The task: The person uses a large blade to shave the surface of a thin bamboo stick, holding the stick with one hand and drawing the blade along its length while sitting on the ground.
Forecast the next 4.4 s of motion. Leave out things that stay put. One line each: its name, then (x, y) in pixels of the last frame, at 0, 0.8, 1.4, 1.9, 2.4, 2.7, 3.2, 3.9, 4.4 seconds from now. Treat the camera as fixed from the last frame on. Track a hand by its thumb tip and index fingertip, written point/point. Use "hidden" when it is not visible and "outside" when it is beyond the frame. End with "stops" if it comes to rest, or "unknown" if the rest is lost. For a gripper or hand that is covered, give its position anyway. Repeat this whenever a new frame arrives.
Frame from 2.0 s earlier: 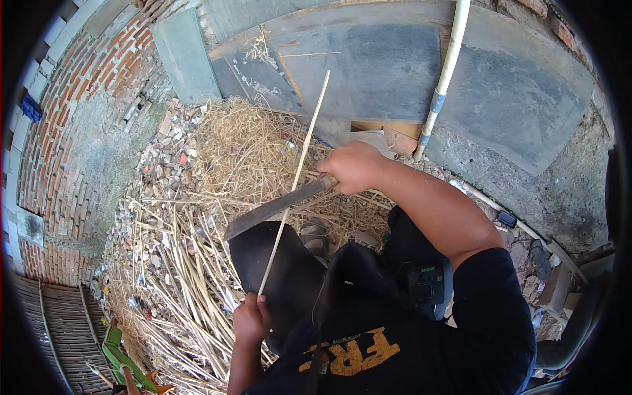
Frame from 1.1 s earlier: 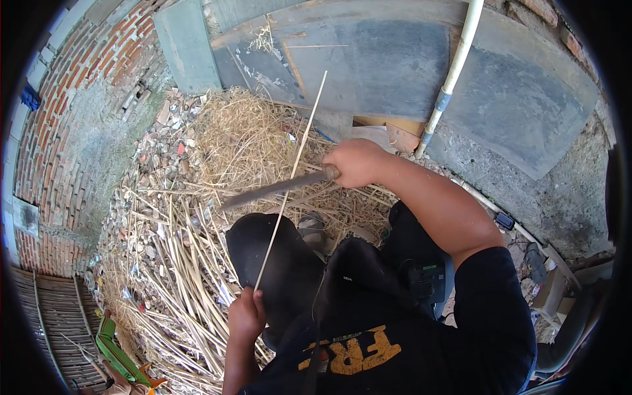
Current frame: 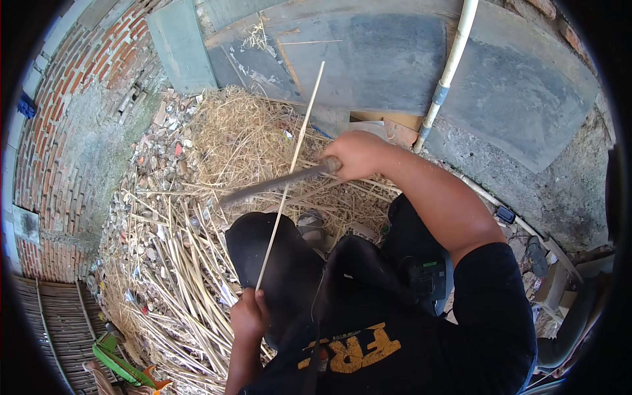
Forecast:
thin bamboo stick: (290, 178) (295, 187) (298, 191) (298, 181) (299, 181) (300, 185) (302, 181) (304, 185) (298, 182)
large knife with wooden handle: (280, 182) (288, 184) (299, 151) (283, 167) (281, 191) (295, 142) (300, 127) (290, 166) (287, 143)
right hand: (343, 171)/(339, 167) (352, 171)/(348, 164) (358, 154)/(355, 146) (350, 163)/(345, 158) (346, 172)/(341, 164) (357, 148)/(351, 141) (363, 137)/(358, 131) (356, 159)/(346, 147) (349, 155)/(345, 147)

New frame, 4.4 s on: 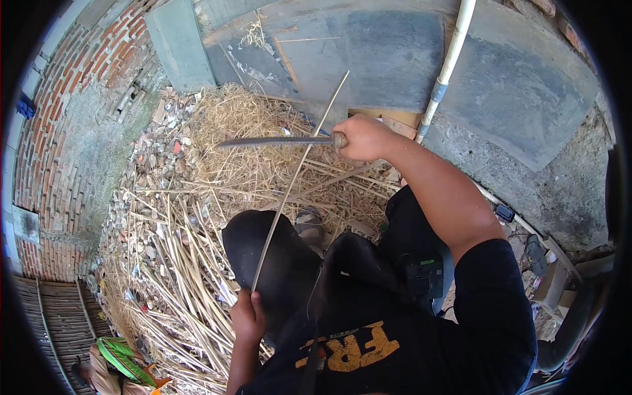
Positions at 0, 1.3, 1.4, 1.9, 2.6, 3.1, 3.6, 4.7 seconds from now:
large knife with wooden handle: (282, 141) (293, 116) (288, 142) (270, 177) (283, 135) (282, 139) (287, 136) (276, 167)
right hand: (344, 153)/(340, 145) (348, 139)/(341, 131) (348, 146)/(342, 140) (338, 163)/(333, 156) (342, 146)/(338, 137) (344, 149)/(337, 141) (348, 144)/(343, 137) (343, 159)/(337, 155)

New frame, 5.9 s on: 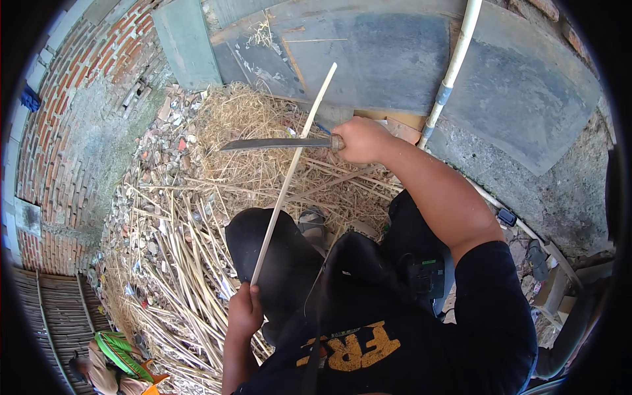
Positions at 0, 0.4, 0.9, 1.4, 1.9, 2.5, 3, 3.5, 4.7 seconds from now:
thin bamboo stick: (289, 176) (291, 176) (293, 170) (291, 171) (290, 174) (287, 176) (281, 173) (280, 171) (286, 162)
large knife with wooden handle: (282, 143) (311, 91) (285, 140) (287, 142) (280, 175) (292, 140) (282, 137) (280, 137) (277, 202)
right hand: (344, 153)/(340, 146) (359, 125)/(354, 119) (349, 151)/(344, 144) (347, 149)/(347, 132) (340, 166)/(340, 150) (353, 141)/(349, 132) (347, 139)/(343, 131) (345, 138)/(344, 131) (331, 150)/(329, 146)

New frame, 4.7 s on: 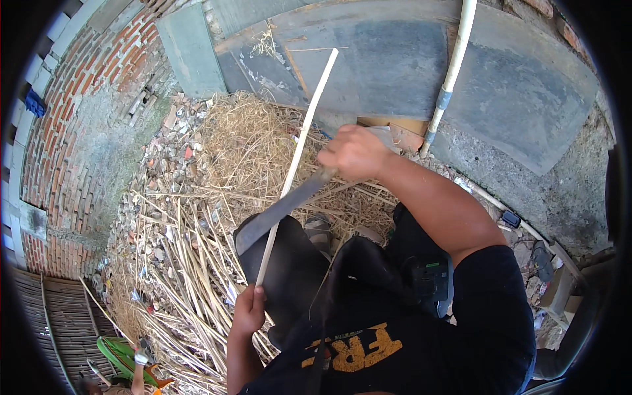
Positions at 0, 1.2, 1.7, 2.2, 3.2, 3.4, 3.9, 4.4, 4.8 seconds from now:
large knife with wooden handle: (284, 206) (290, 134) (294, 122) (300, 106) (291, 126) (277, 199) (276, 205) (280, 199) (305, 105)
right hand: (337, 155)/(335, 151) (349, 149)/(344, 141) (353, 137)/(348, 128) (356, 131)/(353, 121) (347, 145)/(340, 135) (337, 167)/(325, 158) (332, 168)/(329, 162) (337, 167)/(333, 162) (360, 130)/(358, 120)

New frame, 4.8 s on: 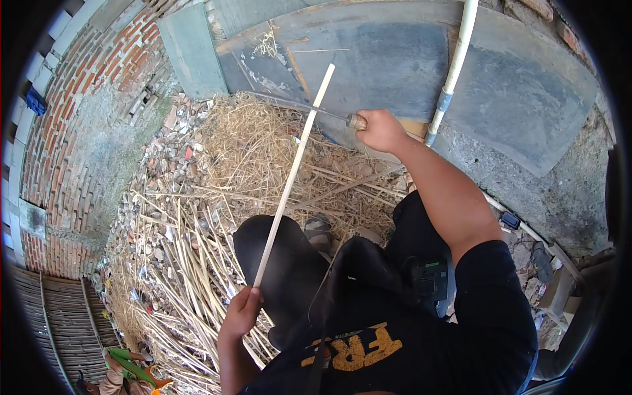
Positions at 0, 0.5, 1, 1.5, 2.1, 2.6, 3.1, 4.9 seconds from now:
large knife with wooden handle: (307, 107) (288, 151) (289, 154) (275, 157) (281, 211) (279, 213) (287, 148) (279, 181)
left hand: (256, 289)/(259, 302) (260, 310)/(254, 322) (266, 301)/(262, 311) (266, 300)/(262, 309) (267, 299)/(263, 309) (266, 297)/(263, 308) (264, 309)/(261, 313) (268, 298)/(263, 303)
right hand: (361, 132)/(359, 123) (356, 149)/(350, 141) (352, 154)/(349, 147) (341, 164)/(334, 154) (335, 178)/(329, 173) (334, 177)/(330, 173) (353, 155)/(343, 142) (342, 173)/(336, 168)

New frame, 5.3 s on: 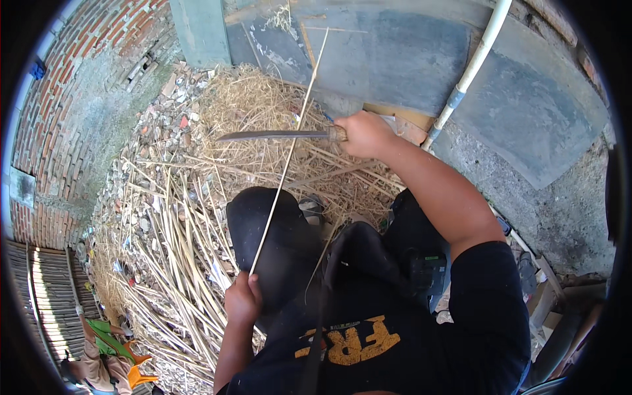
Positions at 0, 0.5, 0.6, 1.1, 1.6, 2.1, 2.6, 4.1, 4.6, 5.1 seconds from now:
thin bamboo stick: (290, 152) (301, 155) (295, 147) (296, 151) (298, 149) (293, 143) (297, 145) (302, 144) (303, 152) (305, 149)
large knife with wooden handle: (282, 133) (288, 160) (275, 164) (274, 186) (280, 149) (269, 160) (273, 189) (287, 161) (291, 139) (288, 129)
right hand: (346, 147)/(338, 137) (354, 156)/(346, 149) (348, 159)/(341, 153) (337, 169)/(334, 159) (345, 151)/(341, 146) (340, 155)/(333, 149) (335, 160)/(329, 150) (357, 151)/(349, 145) (357, 141)/(351, 134) (355, 138)/(349, 131)

